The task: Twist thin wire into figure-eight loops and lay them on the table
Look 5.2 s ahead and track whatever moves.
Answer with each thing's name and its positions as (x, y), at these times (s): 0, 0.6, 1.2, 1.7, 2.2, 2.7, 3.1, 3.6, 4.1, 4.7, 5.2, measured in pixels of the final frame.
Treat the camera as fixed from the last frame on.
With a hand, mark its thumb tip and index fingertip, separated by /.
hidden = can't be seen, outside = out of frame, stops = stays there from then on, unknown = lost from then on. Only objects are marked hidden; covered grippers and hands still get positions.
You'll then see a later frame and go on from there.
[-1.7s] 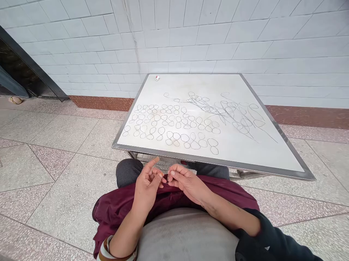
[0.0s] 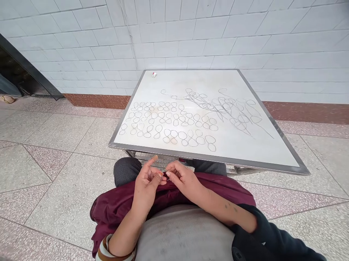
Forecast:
thin wire figure-eight loop: (164, 175) (163, 178) (163, 178) (162, 176) (166, 168) (163, 167) (165, 172) (162, 174) (164, 178) (166, 174) (164, 175)
right hand: (168, 172)/(167, 173) (170, 172)/(165, 174) (168, 172)/(168, 178) (166, 174)/(164, 170) (170, 164)/(171, 165) (168, 167)/(165, 165) (167, 169)/(167, 171) (169, 168)/(166, 167) (162, 169)/(157, 171) (165, 167)/(162, 172) (167, 187)/(156, 171)

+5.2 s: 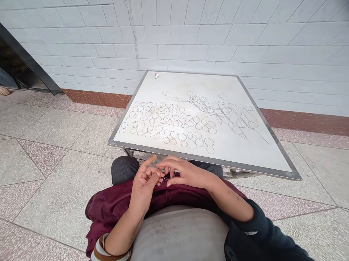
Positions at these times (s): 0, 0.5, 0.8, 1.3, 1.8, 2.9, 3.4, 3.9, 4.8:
thin wire figure-eight loop: (164, 174) (165, 174) (165, 173) (164, 173) (165, 172) (170, 174) (169, 172) (163, 169) (157, 168)
left hand: (160, 171)/(156, 158) (161, 171)/(156, 158) (163, 173)/(157, 159) (163, 173)/(155, 158) (162, 172)/(154, 159) (164, 175)/(159, 160) (164, 173)/(158, 159) (161, 171)/(155, 159) (153, 170)/(148, 159)
right hand: (166, 187)/(156, 170) (165, 185)/(158, 172) (164, 184)/(158, 172) (164, 182)/(159, 171) (163, 181)/(159, 168) (170, 189)/(160, 173) (167, 179)/(162, 172) (165, 177)/(161, 165) (162, 178)/(160, 165)

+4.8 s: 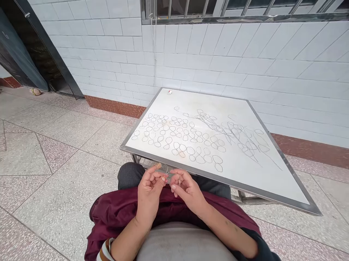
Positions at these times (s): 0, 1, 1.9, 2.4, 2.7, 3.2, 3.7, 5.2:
thin wire figure-eight loop: (168, 175) (172, 179) (176, 182) (178, 177) (174, 176) (177, 179) (178, 179) (182, 183)
left hand: (165, 176)/(160, 166) (168, 180)/(165, 169) (172, 177)/(169, 165) (174, 176)/(168, 164) (172, 175)/(168, 165) (177, 177)/(171, 164) (180, 176)/(171, 162) (187, 180)/(177, 165)
right hand: (172, 186)/(171, 173) (175, 174)/(172, 174) (184, 180)/(182, 179) (183, 177)/(183, 178) (176, 184)/(176, 184) (178, 173)/(178, 170) (178, 173)/(176, 170) (186, 172)/(184, 172)

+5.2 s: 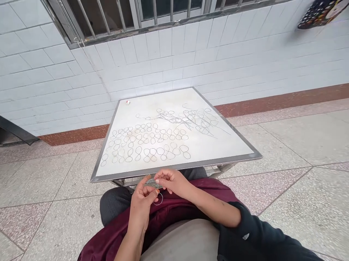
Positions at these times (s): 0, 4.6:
thin wire figure-eight loop: (157, 192) (193, 148)

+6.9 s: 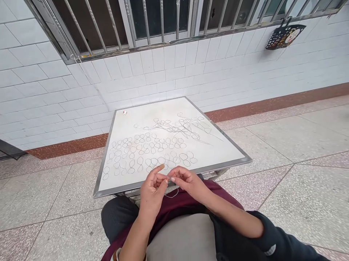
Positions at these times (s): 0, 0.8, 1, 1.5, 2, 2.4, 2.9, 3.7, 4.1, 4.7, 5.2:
thin wire piece: (171, 187) (171, 179) (166, 186) (164, 184) (161, 183) (158, 182) (157, 181) (159, 188) (158, 189) (158, 188) (156, 194)
left hand: (168, 179)/(164, 167) (165, 179)/(162, 169) (164, 179)/(159, 169) (161, 180)/(157, 170) (158, 177)/(153, 169) (154, 177)/(151, 171) (153, 178)/(151, 171) (154, 185)/(151, 179) (151, 184)/(147, 176) (152, 187)/(151, 178) (154, 191)/(151, 177)
right hand: (171, 179)/(169, 178) (171, 172)/(172, 172) (167, 177)/(169, 178) (166, 180)/(165, 180) (165, 179)/(166, 179) (164, 182)/(162, 180) (165, 181)/(162, 179) (166, 185)/(161, 185) (163, 185)/(160, 184) (163, 182)/(157, 180) (163, 190)/(155, 190)

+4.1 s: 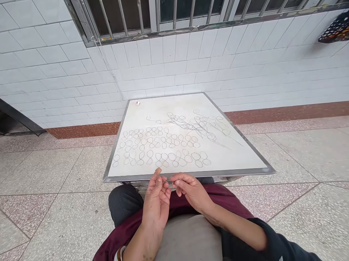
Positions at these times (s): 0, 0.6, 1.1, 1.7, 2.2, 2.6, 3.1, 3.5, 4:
thin wire piece: (169, 184) (169, 184) (168, 189) (167, 193) (167, 193) (167, 192) (170, 191) (170, 189) (170, 188)
left hand: (162, 178)/(158, 169) (163, 182)/(162, 172) (166, 186)/(162, 171) (170, 188)/(163, 171) (168, 188)/(163, 171) (165, 187)/(166, 173) (169, 188)/(167, 174) (168, 187)/(164, 173) (167, 186)/(164, 174)
right hand: (175, 181)/(172, 180) (176, 179)/(169, 176) (175, 186)/(167, 185) (175, 189)/(165, 192) (176, 190)/(163, 185) (176, 190)/(164, 189) (176, 185)/(172, 186) (175, 183)/(175, 188) (175, 185)/(173, 184)

